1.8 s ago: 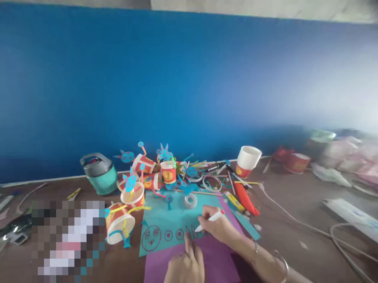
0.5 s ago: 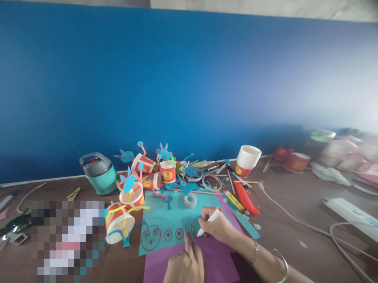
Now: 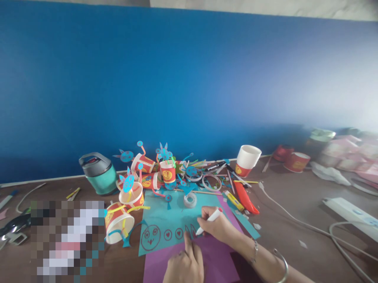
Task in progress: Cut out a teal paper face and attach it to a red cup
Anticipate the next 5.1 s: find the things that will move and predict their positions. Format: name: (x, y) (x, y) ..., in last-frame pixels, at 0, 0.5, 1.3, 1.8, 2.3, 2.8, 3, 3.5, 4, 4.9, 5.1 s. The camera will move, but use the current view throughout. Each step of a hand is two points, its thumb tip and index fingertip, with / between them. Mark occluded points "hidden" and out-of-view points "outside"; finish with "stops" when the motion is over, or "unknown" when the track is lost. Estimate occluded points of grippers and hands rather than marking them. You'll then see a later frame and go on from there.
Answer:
white marker with red end: (209, 222) (209, 221) (209, 222) (209, 221) (217, 205) (227, 208) (220, 213) (216, 213) (217, 207) (212, 206) (215, 210)
left hand: (193, 257)/(191, 243) (194, 259)/(191, 243) (191, 256)/(191, 243) (188, 255)/(191, 243) (189, 250)/(194, 238) (187, 219)/(192, 202) (186, 217)/(191, 206) (180, 189)/(181, 187) (184, 184)/(185, 184) (198, 209)/(201, 209) (201, 206)/(198, 215)
right hand: (199, 221)/(206, 224) (199, 220)/(205, 224) (199, 221)/(205, 224) (200, 219)/(206, 223) (206, 200)/(214, 208) (215, 199)/(210, 206) (209, 205)/(202, 204) (206, 208)/(201, 209) (212, 198)/(205, 200) (212, 196)/(212, 208) (208, 201)/(210, 213)

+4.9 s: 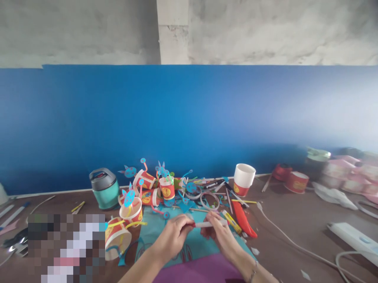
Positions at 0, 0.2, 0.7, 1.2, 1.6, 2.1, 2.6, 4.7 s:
white marker with red end: (207, 225) (209, 229) (206, 233) (185, 214) (176, 210) stops
red marker cap: (192, 225) (192, 230) (182, 223) (173, 218) (170, 219) (167, 220) stops
left hand: (193, 226)/(196, 228) (196, 224)/(193, 234) (189, 217)/(198, 225) (173, 207)/(179, 210) (164, 217)/(168, 208) (183, 271)/(184, 267) (182, 266)/(186, 265) (176, 262)/(182, 260)
right hand: (207, 213)/(207, 227) (202, 218)/(204, 232) (200, 222)/(203, 236) (198, 224)/(198, 228) (201, 228)/(198, 231) (205, 212)/(195, 207) (199, 205)/(198, 200) unknown

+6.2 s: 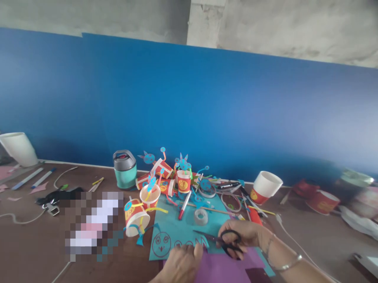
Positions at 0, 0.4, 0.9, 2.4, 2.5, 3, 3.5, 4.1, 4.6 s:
black scissors: (220, 241) (218, 234) (211, 231) (192, 227) (189, 227) (182, 227) (176, 227) (178, 231) (207, 217)
teal paper strip with face drawing: hidden hidden hidden (181, 242) (183, 240) (181, 242) (181, 250) (174, 252) (184, 217)
left hand: (193, 258)/(197, 252) (193, 259)/(196, 255) (193, 255)/(197, 256) (180, 249)/(181, 249) (180, 250)/(181, 250) (178, 252)/(178, 254) (179, 260)/(175, 262) (179, 270)/(176, 271) (181, 231)/(188, 230)
right hand: (222, 239)/(219, 248) (221, 237)/(217, 243) (213, 234)/(212, 239) (195, 231)/(198, 231) (193, 230)/(198, 230) (186, 229)/(188, 233) (179, 229)/(178, 235) (177, 235)/(177, 237) (207, 231)/(204, 218)

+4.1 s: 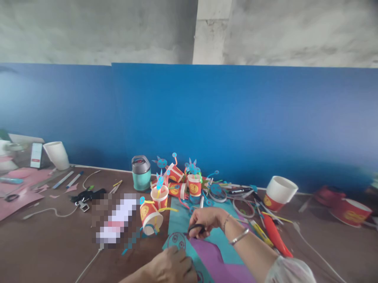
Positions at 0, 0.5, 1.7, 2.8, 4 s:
black scissors: (191, 231) (219, 219) stops
teal paper strip with face drawing: (187, 252) (197, 217) (193, 201) (193, 200) (192, 197)
left hand: (193, 269)/(190, 270) (194, 230)/(201, 230) (216, 206)/(217, 216) (216, 206)/(216, 216) (215, 202)/(216, 212)
right hand: (190, 235)/(190, 237) (219, 232)/(216, 220) (215, 222)/(209, 211) (214, 221)/(210, 219) (213, 219)/(211, 222)

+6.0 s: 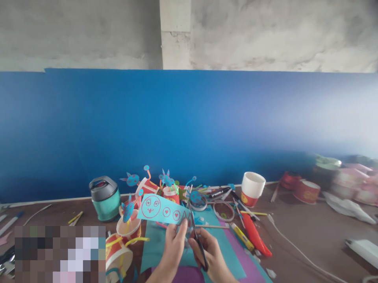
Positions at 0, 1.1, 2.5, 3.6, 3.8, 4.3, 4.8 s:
teal paper strip with face drawing: (165, 211) (169, 201) (201, 194) (204, 202) stops

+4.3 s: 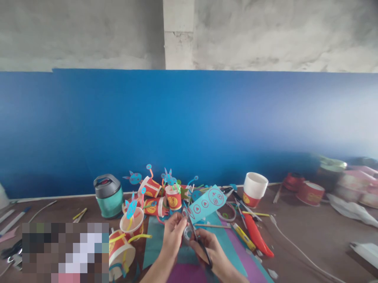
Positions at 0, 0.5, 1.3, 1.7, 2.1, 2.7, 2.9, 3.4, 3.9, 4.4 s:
black scissors: (196, 237) (196, 236) (196, 236) (197, 237) (198, 238) (198, 238) (198, 238) (199, 240) (204, 242) (203, 252)
teal paper strip with face drawing: (207, 204) (207, 203) (209, 206) (212, 209) (214, 211) (216, 220) (216, 222) (214, 218) (209, 214) (196, 202)
left hand: (188, 216)/(185, 227) (189, 217)/(185, 227) (190, 219)/(187, 227) (190, 219)/(187, 226) (190, 219)/(185, 226) (188, 221)/(183, 226) (189, 222)/(183, 226) (188, 226)/(183, 228) (188, 224)/(184, 228) (190, 228)/(187, 231)
right hand: (186, 243)/(191, 244) (187, 240)/(190, 244) (188, 239)/(190, 246) (188, 239)/(191, 247) (190, 239)/(193, 247) (190, 239)/(194, 249) (191, 241)/(194, 249) (192, 247)/(196, 253) (194, 238)/(193, 233) (195, 245)/(194, 229)

